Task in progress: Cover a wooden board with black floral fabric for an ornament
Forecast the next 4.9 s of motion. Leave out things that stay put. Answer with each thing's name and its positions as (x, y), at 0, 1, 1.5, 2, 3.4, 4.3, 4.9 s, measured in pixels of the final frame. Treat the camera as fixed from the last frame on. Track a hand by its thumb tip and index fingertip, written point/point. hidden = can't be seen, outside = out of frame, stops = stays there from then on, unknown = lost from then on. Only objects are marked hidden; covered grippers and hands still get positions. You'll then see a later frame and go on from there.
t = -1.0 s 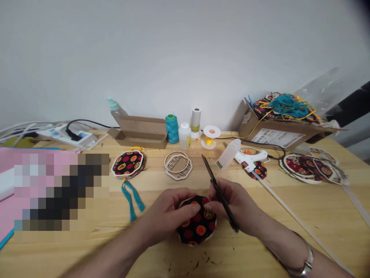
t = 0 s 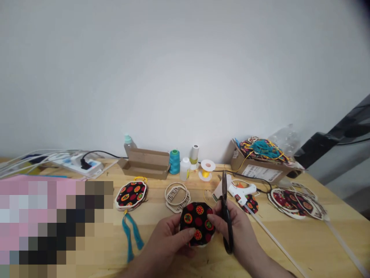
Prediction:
board covered in black floral fabric: (197, 224) (184, 209) (184, 212) (187, 214) (186, 223) stops
large black scissors: (226, 212) (218, 219) (214, 218) (218, 217) stops
left hand: (199, 229)/(201, 221) (186, 212)/(188, 207) (188, 214)/(191, 209) (189, 215)/(191, 208) (185, 225)/(188, 210) stops
right hand: (207, 216)/(215, 216) (211, 228)/(219, 223) (211, 223)/(217, 210) (213, 223)/(217, 211) (215, 220)/(224, 214) (217, 218)/(225, 215) (215, 222)/(224, 221)

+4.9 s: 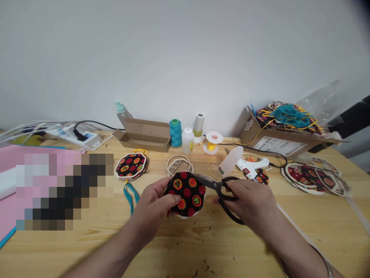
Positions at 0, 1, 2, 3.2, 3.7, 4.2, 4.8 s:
board covered in black floral fabric: (186, 195) (201, 226) (195, 201) (191, 196) (189, 196) (190, 197) (192, 200)
large black scissors: (222, 192) (226, 197) (267, 174) (293, 200) stops
left hand: (184, 197)/(188, 181) (203, 209)/(203, 209) (197, 201)/(199, 193) (192, 197)/(195, 188) (194, 197)/(197, 191) stops
right hand: (217, 195)/(227, 194) (207, 210)/(215, 206) (262, 180)/(265, 179) unknown

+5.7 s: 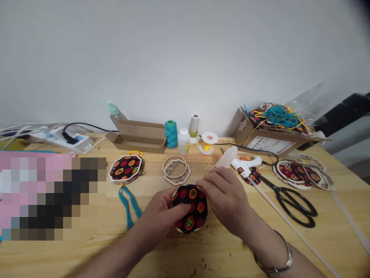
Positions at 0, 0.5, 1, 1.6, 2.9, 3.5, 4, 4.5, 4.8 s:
board covered in black floral fabric: (189, 208) (189, 211) (191, 212) (188, 205) (186, 201) (191, 209) stops
left hand: (195, 205)/(198, 195) (195, 207)/(198, 196) (197, 209)/(199, 199) (193, 202)/(195, 192) (190, 197)/(192, 189) (195, 206)/(200, 197) (194, 206)/(195, 204) (195, 208)/(199, 199) (195, 208)/(199, 198)
right hand: (202, 187)/(198, 186) (202, 189)/(199, 190) (202, 185)/(201, 189) (208, 181)/(205, 188) (208, 182)/(204, 184) (198, 194)/(195, 196) (196, 195)/(195, 198) (200, 188)/(198, 194) (197, 193)/(195, 196)

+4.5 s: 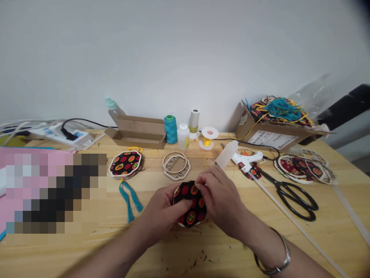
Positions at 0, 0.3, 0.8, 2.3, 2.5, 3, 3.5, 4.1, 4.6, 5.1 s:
board covered in black floral fabric: (190, 204) (190, 204) (191, 205) (191, 206) (191, 206) (192, 206) (183, 189) (187, 198) (189, 193) (191, 187)
left hand: (195, 202)/(199, 193) (194, 202)/(198, 193) (195, 204)/(195, 202) (195, 203)/(200, 191) (196, 205)/(200, 195) (196, 203)/(199, 196) (186, 185)/(188, 176) (192, 188)/(193, 185) (174, 170)/(191, 175) (176, 171)/(190, 180)
right hand: (200, 182)/(198, 188) (197, 187)/(195, 190) (195, 194)/(193, 191) (199, 186)/(195, 190) (199, 188)/(195, 189) (204, 179)/(201, 186) (207, 205)/(205, 216) (195, 186)/(197, 193) (197, 180)/(200, 189) (198, 176)/(202, 183)

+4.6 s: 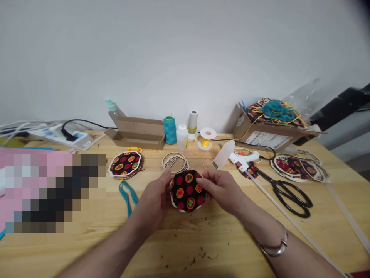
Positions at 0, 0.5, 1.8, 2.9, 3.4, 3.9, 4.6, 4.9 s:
board covered in black floral fabric: (188, 192) (190, 186) (194, 199) (196, 201) stops
wooden lattice frame: (175, 164) (175, 164) (175, 164) (175, 164) (172, 168) (180, 174) stops
thin wooden ring: (173, 163) (173, 163) (173, 163) (173, 163) (170, 166) (178, 172) stops
left hand: (173, 169)/(190, 174) (175, 170)/(189, 179) (193, 190)/(185, 198) (174, 178)/(179, 166) (174, 179)/(177, 167) (177, 183)/(182, 173) (179, 185)/(179, 188) (179, 185)/(178, 190)
right hand: (196, 179)/(199, 187) (197, 175)/(200, 182) (193, 222)/(186, 173) (190, 230)/(187, 176) (199, 202)/(194, 205) (194, 208)/(191, 206) (196, 197)/(192, 198) (195, 197)/(193, 198)

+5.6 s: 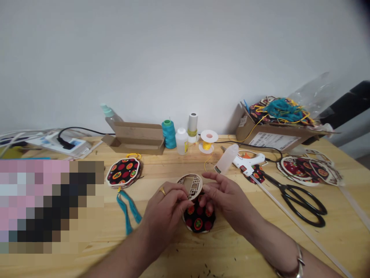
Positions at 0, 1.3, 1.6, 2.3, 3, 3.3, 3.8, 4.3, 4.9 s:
wooden lattice frame: (189, 188) (190, 189) (195, 178) (192, 204) (194, 198) (204, 194) (242, 207) (236, 206) (236, 206)
thin wooden ring: (188, 187) (183, 185) (158, 169) (168, 175) stops
left hand: (188, 198)/(188, 203) (186, 202)/(190, 205) (166, 181)/(167, 181) (180, 191)/(184, 178) (185, 190)/(183, 185) (176, 185)/(178, 181) (198, 234)/(193, 180) (193, 230)/(194, 182) (194, 232)/(194, 183)
right hand: (201, 185)/(201, 176) (195, 210)/(194, 201) (204, 184)/(204, 186) (203, 189)/(191, 188) (195, 225)/(195, 176) (206, 213)/(203, 174) (248, 225)/(237, 188) (241, 184)/(245, 158) (225, 163)/(227, 163)

